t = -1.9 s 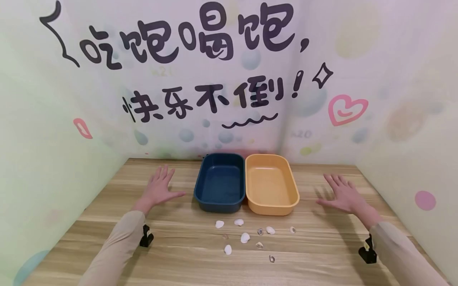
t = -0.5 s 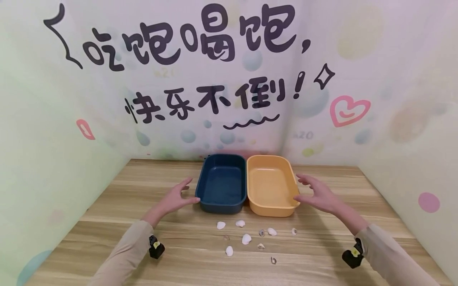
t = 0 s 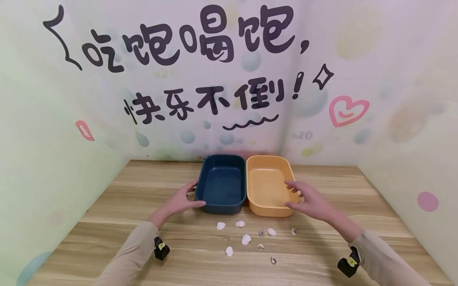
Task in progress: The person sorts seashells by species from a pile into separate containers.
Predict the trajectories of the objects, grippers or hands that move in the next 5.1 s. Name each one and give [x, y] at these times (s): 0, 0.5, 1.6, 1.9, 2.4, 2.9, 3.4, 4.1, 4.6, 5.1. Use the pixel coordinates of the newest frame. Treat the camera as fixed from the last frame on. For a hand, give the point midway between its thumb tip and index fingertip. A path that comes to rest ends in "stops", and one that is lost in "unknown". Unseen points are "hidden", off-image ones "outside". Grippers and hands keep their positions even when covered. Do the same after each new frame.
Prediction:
small white seashell: [272, 232] [272, 232] [272, 232] [272, 232] [270, 232] [268, 231] [264, 224] [251, 202] [239, 192] [233, 183]
right hand: [283, 194] [275, 204] [267, 230] [265, 232] [267, 233] [266, 232] [263, 224] [251, 204] [238, 193] [233, 183]

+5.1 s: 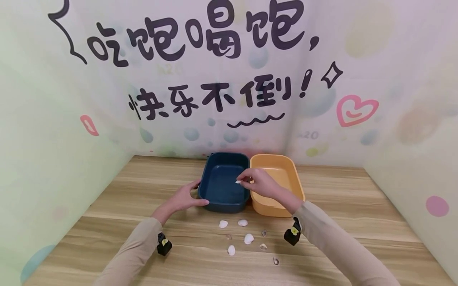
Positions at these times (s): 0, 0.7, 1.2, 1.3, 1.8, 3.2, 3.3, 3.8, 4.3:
right hand: [238, 183] [236, 180] [235, 179] [234, 179] [235, 180] [242, 205] [243, 208] [244, 221] [243, 236]

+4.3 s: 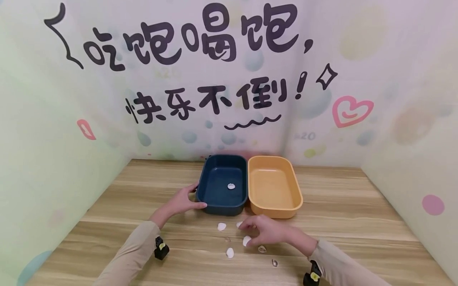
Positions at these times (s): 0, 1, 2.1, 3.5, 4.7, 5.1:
white seashell: [246, 241] [247, 241] [247, 232] [237, 195] [230, 184] [226, 194]
right hand: [241, 238] [246, 242] [245, 233] [236, 196] [230, 184] [224, 186]

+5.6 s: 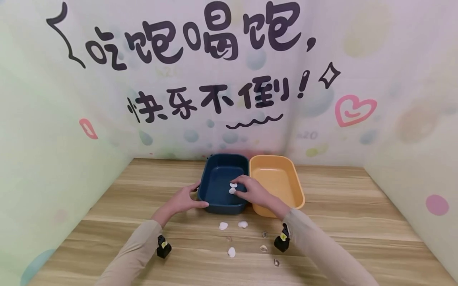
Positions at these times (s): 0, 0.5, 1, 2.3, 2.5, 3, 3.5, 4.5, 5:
white seashell: [243, 224] [243, 224] [243, 224] [243, 224] [243, 224] [247, 229] [247, 230] [244, 217] [243, 203]
right hand: [232, 188] [237, 195] [238, 207] [239, 226] [239, 227] [244, 231] [245, 230] [243, 218] [242, 204]

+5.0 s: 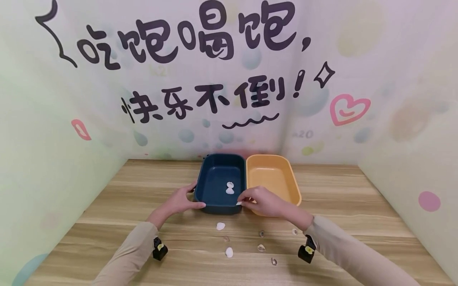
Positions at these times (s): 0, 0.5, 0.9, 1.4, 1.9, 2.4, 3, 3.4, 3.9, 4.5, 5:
white seashell: [240, 203] [234, 193] [232, 186] [229, 183] [227, 182] [225, 177] [211, 171] stops
right hand: [239, 204] [234, 194] [232, 186] [229, 184] [227, 183] [224, 178] [225, 176] [228, 180] [228, 186] [227, 204] [226, 227]

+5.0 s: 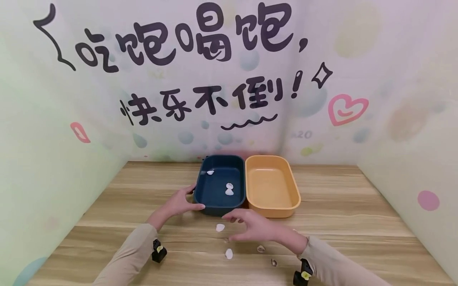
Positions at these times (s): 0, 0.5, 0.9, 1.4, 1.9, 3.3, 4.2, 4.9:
white seashell: [229, 253] [229, 253] [229, 253] [229, 253] [230, 252] [230, 247] [227, 222] [228, 198]
right hand: [225, 228] [221, 245] [223, 252] [224, 253] [227, 254] [227, 247] [225, 223] [226, 198]

